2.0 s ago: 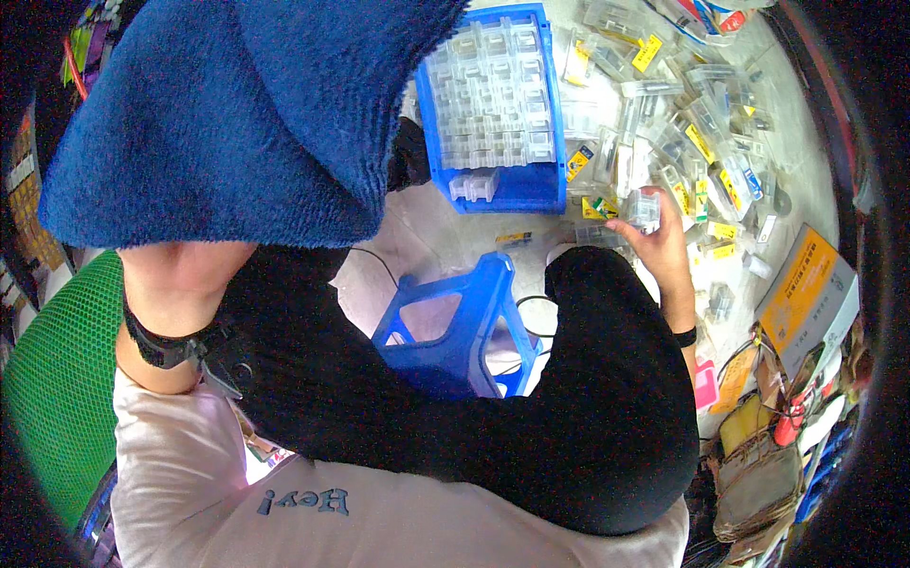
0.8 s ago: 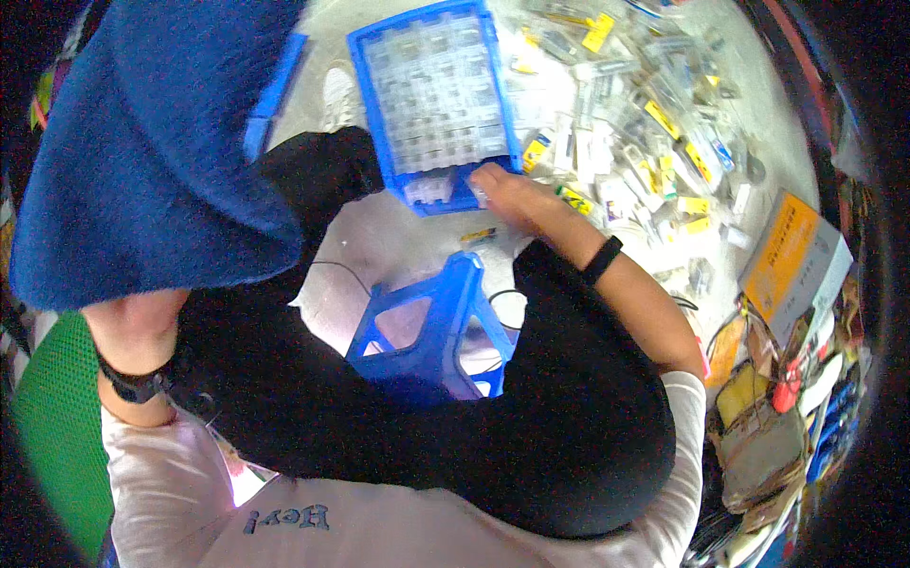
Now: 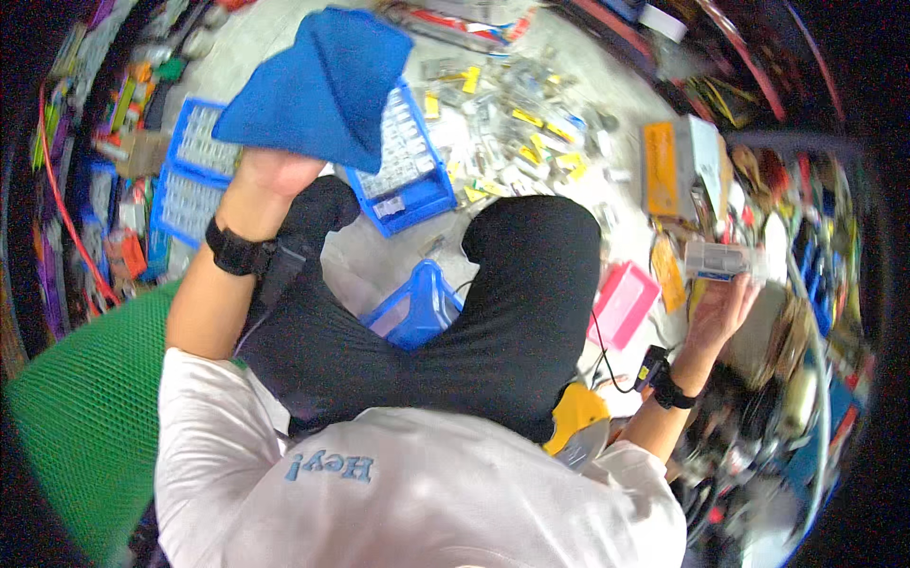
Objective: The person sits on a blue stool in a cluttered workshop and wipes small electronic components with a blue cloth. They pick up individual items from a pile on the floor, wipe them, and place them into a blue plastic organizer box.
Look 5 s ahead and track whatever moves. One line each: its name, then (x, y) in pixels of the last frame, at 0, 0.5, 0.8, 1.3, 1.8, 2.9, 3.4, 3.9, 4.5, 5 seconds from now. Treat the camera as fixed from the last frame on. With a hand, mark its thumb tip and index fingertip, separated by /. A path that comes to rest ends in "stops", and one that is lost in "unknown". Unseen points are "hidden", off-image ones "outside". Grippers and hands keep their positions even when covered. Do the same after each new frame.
blue cloth: (320, 92) (345, 188) (328, 119) (317, 110) (362, 118) (353, 122) (348, 113) (390, 129) (366, 119) (373, 124)
wide clear plastic case with blue label: (718, 261) (471, 193) (373, 61) (367, 53) (430, 29) (403, 53) (403, 49) (452, 27) (423, 29) (423, 41)
left hand: (270, 78)/(323, 53) (331, 138)/(387, 103) (330, 74)/(364, 45) (307, 72)/(344, 43) (363, 88)/(398, 57) (366, 79)/(393, 53) (355, 79)/(371, 41) (421, 92)/(436, 56) (371, 82)/(409, 58) unknown
right hand: (738, 271)/(741, 243) (484, 188)/(497, 98) (363, 87)/(401, 27) (365, 84)/(383, 30) (418, 59)/(451, 23) (387, 84)/(428, 23) (398, 81)/(433, 20) (443, 54)/(483, 11) (412, 66)/(446, 17) (407, 71)/(451, 19)

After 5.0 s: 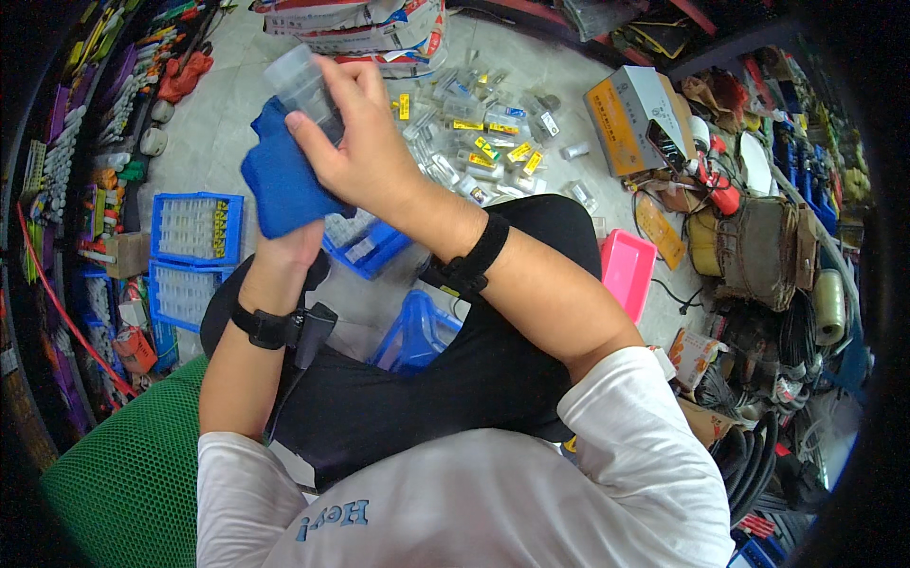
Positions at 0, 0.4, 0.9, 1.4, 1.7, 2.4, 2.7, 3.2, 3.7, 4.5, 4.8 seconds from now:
blue cloth: (293, 179) (299, 182) (294, 179) (301, 175) (281, 163) (273, 148) (254, 135) (242, 132) (261, 130) (264, 148) (262, 150)
wide clear plastic case with blue label: (304, 91) (312, 79) (322, 76) (313, 85) (330, 72) (419, 49) (461, 38) (326, 180) (359, 217) (369, 230) (368, 238)
right hand: (300, 123)/(323, 62) (306, 118)/(333, 58) (312, 110)/(340, 58) (311, 120)/(336, 67) (326, 97)/(355, 48) (405, 30)/(397, 25) (480, 50)/(437, 32) (365, 191)/(341, 186) (373, 221)/(362, 220) (376, 236)/(370, 232) (377, 243)/(371, 237)

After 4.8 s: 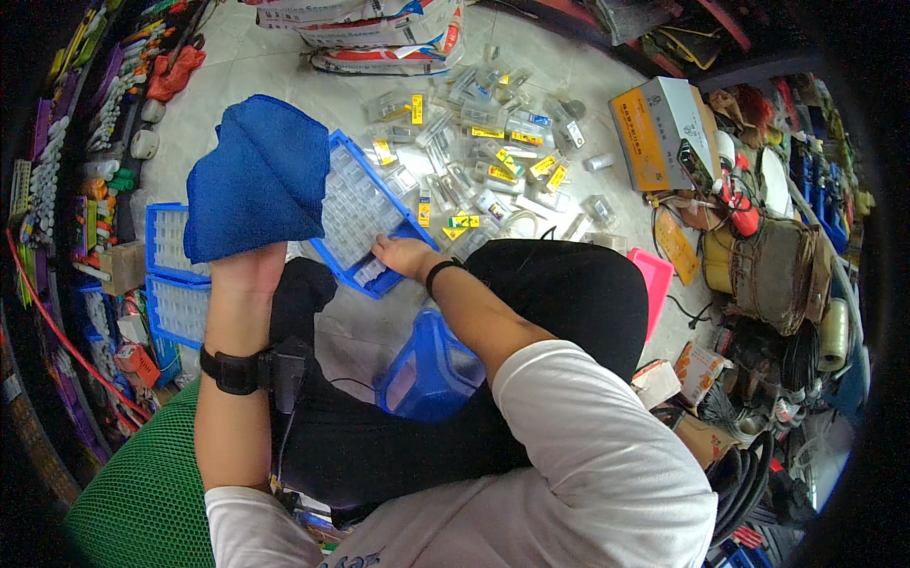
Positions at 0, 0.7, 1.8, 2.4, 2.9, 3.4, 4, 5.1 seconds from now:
blue cloth: (259, 179) (262, 182) (286, 150) (243, 173) (203, 221) (210, 222) (213, 230) (230, 229)
slim clear plastic case with blue label: hidden hidden hidden hidden hidden (450, 126) (447, 123) (464, 114)
left hand: (215, 183)/(245, 154) (216, 192)/(245, 161) (232, 150)/(265, 128) (194, 162)/(221, 131) (150, 237)/(179, 182) (155, 252)/(185, 195) (160, 251)/(188, 196) (173, 250)/(203, 194)
right hand: (389, 258)/(382, 251) (393, 262)/(391, 262) (397, 254)/(392, 246) (385, 247)/(387, 244) (486, 114)/(478, 109) (439, 158)/(462, 133) (447, 110)/(435, 128) (446, 120)/(451, 121)

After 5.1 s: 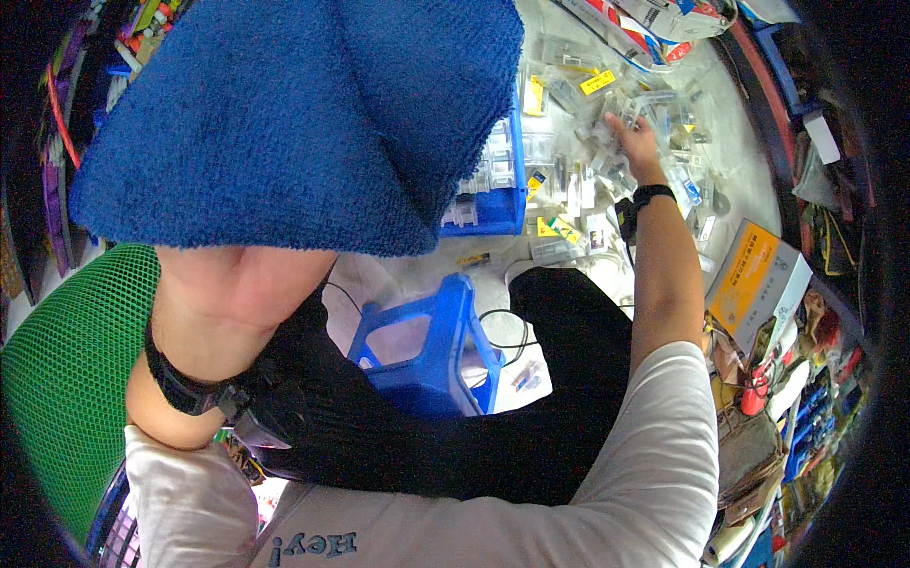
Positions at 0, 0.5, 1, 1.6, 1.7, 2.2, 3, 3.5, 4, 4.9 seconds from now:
blue cloth: (301, 131) (318, 105) (370, 42) (445, 172) (407, 207) (429, 137) (489, 210) (400, 122) (415, 189) (452, 201)
slim clear plastic case with blue label: (627, 119) (651, 106) (755, 258) (569, 532) (655, 432) (576, 52) (703, 77) (574, 100) (573, 81) (616, 55)
left hand: (173, 130)/(278, 39) (211, 74)/outside (306, 4)/outside (495, 142)/(543, 70) (563, 206)/(594, 100) (421, 84)/(497, 45) (495, 168)/(563, 127) (436, 80)/(512, 42) (445, 125)/(531, 87) (498, 131)/(563, 97)
right hand: (609, 112)/(609, 113) (616, 121)/(646, 106) (731, 266)/(752, 255) outside/(613, 510) (610, 557)/(724, 406) (531, 104)/(608, 67) (686, 132)/(720, 112) (552, 162)/(667, 100) (531, 166)/(617, 112) (580, 134)/(640, 94)

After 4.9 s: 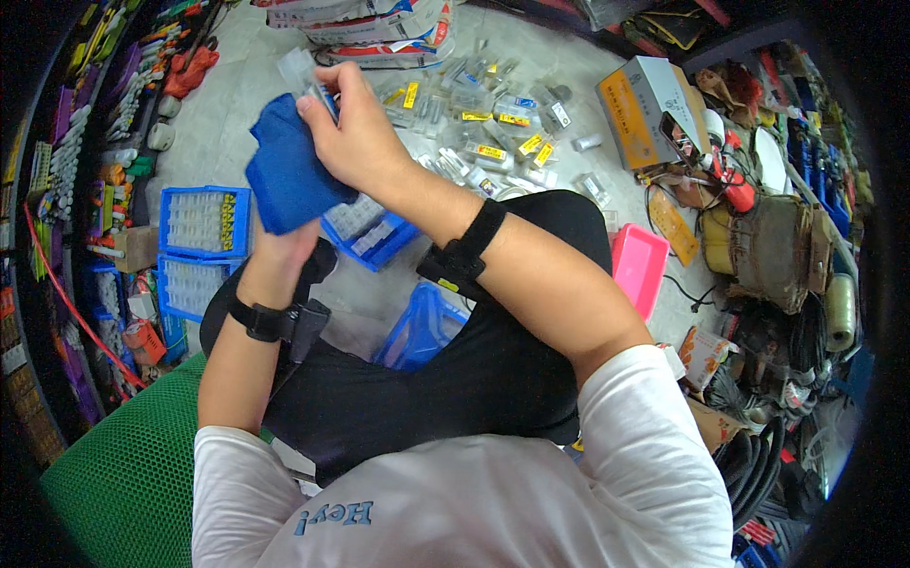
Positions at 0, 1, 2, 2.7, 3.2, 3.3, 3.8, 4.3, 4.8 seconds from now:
blue cloth: (291, 168) (299, 166) (290, 172) (302, 174) (299, 171) (290, 165) (314, 159) (271, 139) (257, 167)
slim clear plastic case with blue label: (306, 81) (326, 64) (304, 91) (304, 91) (314, 93) (306, 90) (336, 66) (546, 109) (524, 151)
left hand: (282, 131)/(303, 108) (302, 143)/(309, 118) (273, 139)/(293, 112) (281, 152)/(301, 122) (268, 157)/(288, 128) (264, 153)/(284, 125) (292, 139)/(319, 121) (243, 135)/(264, 115) (222, 177)/(242, 154)
right hand: (302, 111)/(319, 83) (316, 91)/(337, 73) (296, 116)/(317, 79) (301, 117)/(318, 81) (310, 120)/(327, 92) (305, 120)/(322, 91) (331, 72)/(343, 54) (541, 125)/(550, 114) (510, 153)/(518, 150)

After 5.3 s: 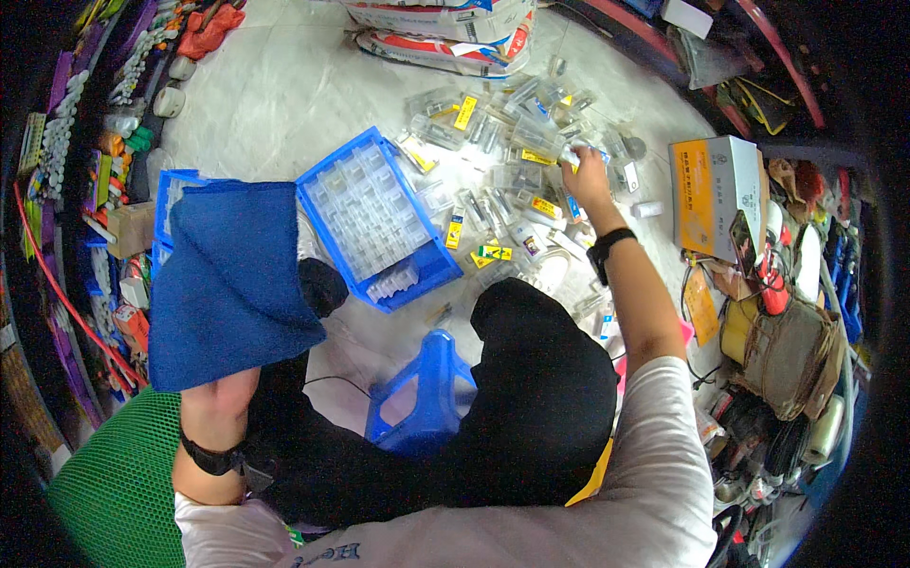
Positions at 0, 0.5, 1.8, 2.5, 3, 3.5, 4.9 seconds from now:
blue cloth: (232, 284) (235, 288) (316, 249) (299, 253) (256, 246) (255, 235) (329, 229)
clear plastic case with blue and orange label: hidden (518, 93) (536, 482) (352, 173) (317, 202) (322, 206) (399, 132)
left hand: (169, 319)/(208, 257) (181, 322)/(210, 268) (277, 220)/(316, 189) (271, 223)/(311, 179) (258, 229)/(289, 184) (248, 232)/(283, 199) (284, 214)/(333, 171)
right hand: (563, 164)/(570, 151) (501, 110)/(513, 91) (598, 505)/(519, 505) (326, 229)/(370, 141) (319, 258)/(344, 174) (317, 249)/(347, 163) (376, 181)/(410, 122)

